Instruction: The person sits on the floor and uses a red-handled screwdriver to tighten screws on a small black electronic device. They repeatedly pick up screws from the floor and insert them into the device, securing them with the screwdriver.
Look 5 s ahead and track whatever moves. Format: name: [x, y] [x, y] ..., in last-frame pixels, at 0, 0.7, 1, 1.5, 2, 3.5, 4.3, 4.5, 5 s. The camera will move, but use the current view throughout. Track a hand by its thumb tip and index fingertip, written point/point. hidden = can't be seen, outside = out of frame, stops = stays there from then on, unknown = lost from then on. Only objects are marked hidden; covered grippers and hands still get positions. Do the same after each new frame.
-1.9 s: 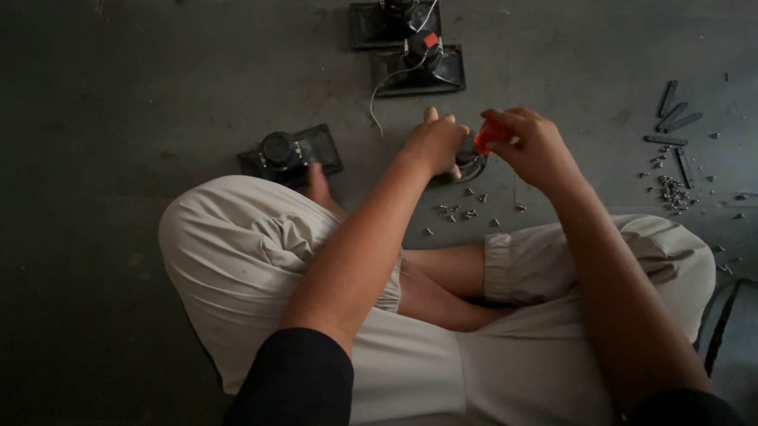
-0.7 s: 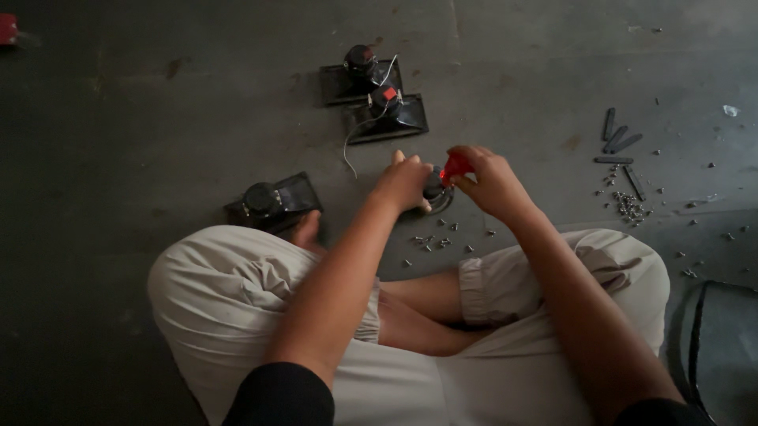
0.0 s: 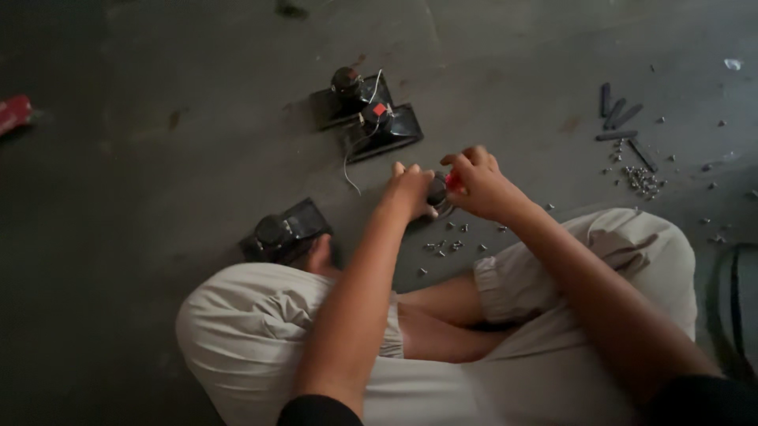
red-handled screwdriver: [454, 182] [449, 172] [455, 174] [458, 168] [459, 166] [464, 184] [466, 184] [461, 187] [467, 188]
left hand: [432, 217]/[430, 177] [429, 218]/[424, 182] [429, 217]/[424, 180] [439, 213]/[436, 179] [438, 215]/[444, 183] [430, 191]/[432, 177] [428, 185]/[432, 173] [431, 203]/[428, 182] [431, 204]/[429, 186]
right hand: [449, 190]/[442, 158] [438, 180]/[436, 158] [455, 179]/[445, 153] [449, 182]/[450, 151] [448, 180]/[455, 153] [455, 186]/[454, 179] [454, 186]/[462, 184] [455, 190]/[457, 179] [460, 197]/[456, 187]

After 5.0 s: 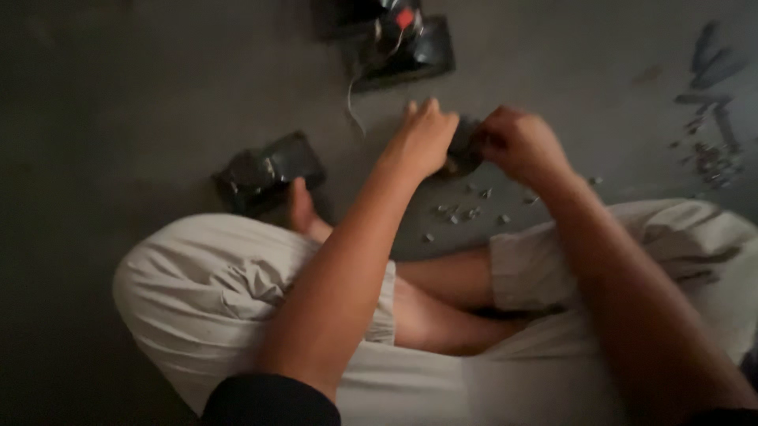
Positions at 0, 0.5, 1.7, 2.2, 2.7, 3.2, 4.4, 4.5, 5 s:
red-handled screwdriver: [494, 140] [502, 147] [550, 115] [509, 126] [550, 93] [575, 108] [549, 152] [527, 159] [550, 121]
small round black speaker: [457, 147] [458, 150] [452, 144] [457, 135] [470, 122] [439, 112] [448, 126] [449, 124] [455, 130]
left hand: [446, 151]/[448, 129] [447, 170]/[452, 131] [436, 167]/[466, 99] [458, 162]/[443, 100] [467, 127]/[510, 109] [443, 144]/[448, 75] [465, 144]/[429, 102] [467, 142]/[430, 98] [460, 171]/[456, 91]
right hand: [482, 150]/[481, 137] [481, 150]/[486, 138] [538, 104]/[566, 94] [492, 130]/[487, 105] [521, 90]/[527, 74] [548, 86]/[563, 68] [543, 174]/[547, 165] [521, 182]/[525, 170] [535, 137]/[543, 96]

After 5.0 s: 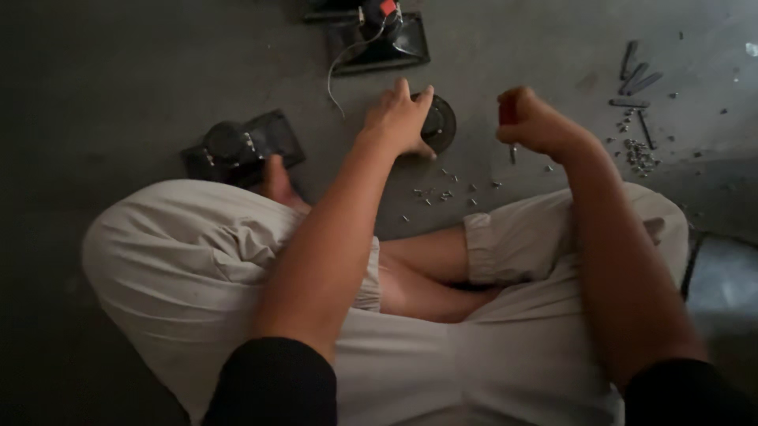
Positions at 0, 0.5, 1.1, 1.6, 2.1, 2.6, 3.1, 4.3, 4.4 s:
red-handled screwdriver: [508, 120] [494, 97] [472, 107] [474, 109] [469, 115] [467, 127] [476, 132] [472, 125] [468, 127]
left hand: [429, 162]/[427, 87] [427, 165]/[428, 93] [431, 158]/[433, 100] [434, 158]/[435, 98] [436, 156]/[440, 99] [438, 153]/[431, 104] [444, 149]/[434, 102] [441, 122]/[440, 104] [443, 136]/[442, 106]
right hand: [496, 133]/[502, 98] [468, 103]/[503, 79] [461, 116]/[478, 94] [461, 114]/[479, 94] [460, 126]/[473, 103] [463, 136]/[475, 113] [473, 119]/[486, 139] [474, 136]/[483, 130] [485, 136]/[478, 131]

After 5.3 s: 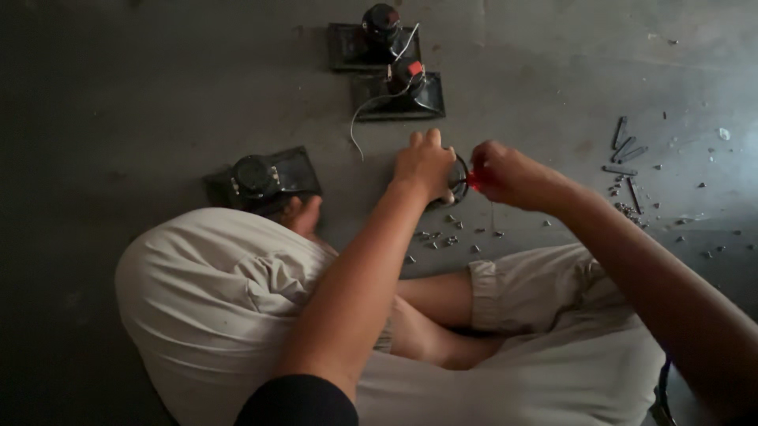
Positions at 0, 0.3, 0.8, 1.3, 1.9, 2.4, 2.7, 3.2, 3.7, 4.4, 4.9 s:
red-handled screwdriver: [477, 179] [476, 175] [465, 176] [469, 176] [470, 169] [476, 164] [467, 171] [466, 169] [470, 164] stops
right hand: [482, 190]/[478, 164] [472, 167]/[489, 164] [456, 189]/[459, 160] [459, 171]/[478, 164] [456, 181]/[471, 153] [461, 178]/[475, 151] [468, 187]/[456, 141] [464, 189]/[458, 154] [463, 174]/[465, 139] [463, 180]/[456, 149] [458, 173]/[461, 147]

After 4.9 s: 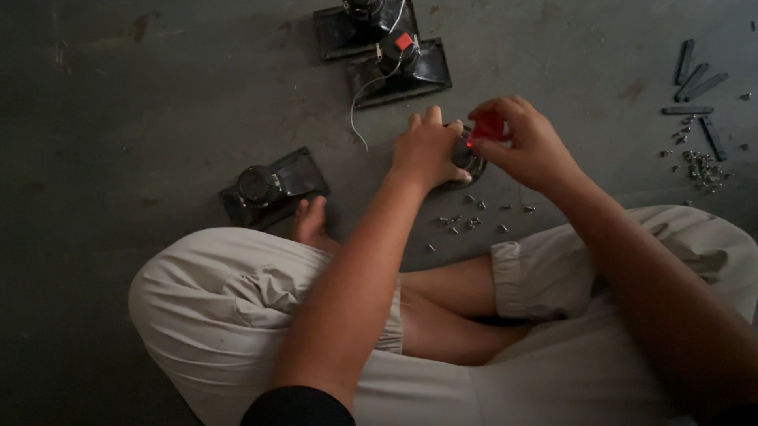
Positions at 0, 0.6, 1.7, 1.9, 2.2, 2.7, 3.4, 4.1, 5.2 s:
red-handled screwdriver: [486, 130] [482, 123] [493, 126] [479, 141] [514, 117] [493, 154] [497, 151] stops
right hand: [475, 144]/[476, 114] [472, 141]/[482, 106] [484, 145]/[488, 110] [468, 159]/[462, 134] [496, 130]/[497, 120] [485, 156]/[493, 151] [484, 157]/[494, 148] [483, 162]/[483, 153] [486, 159]/[489, 148]

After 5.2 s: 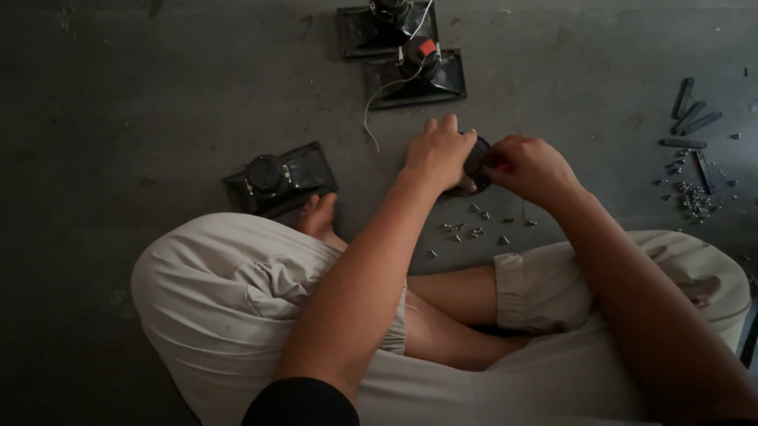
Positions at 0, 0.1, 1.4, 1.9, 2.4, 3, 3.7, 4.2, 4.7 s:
red-handled screwdriver: [502, 166] [501, 164] [507, 165] [508, 164] [504, 166] [513, 163] [519, 169] [518, 185] [552, 124]
left hand: [471, 191]/[472, 135] [470, 190]/[472, 134] [470, 188]/[474, 136] [471, 189]/[475, 137] [470, 190]/[472, 140] [472, 191]/[476, 136] [472, 190]/[475, 138] [467, 177]/[494, 123] [463, 171]/[487, 138]
right hand: [490, 173]/[493, 162] [489, 171]/[496, 164] [494, 173]/[496, 160] [497, 171]/[496, 155] [493, 175]/[495, 164] [502, 173]/[502, 158] [508, 186]/[511, 174] [508, 209]/[503, 194] [559, 108]/[576, 103]

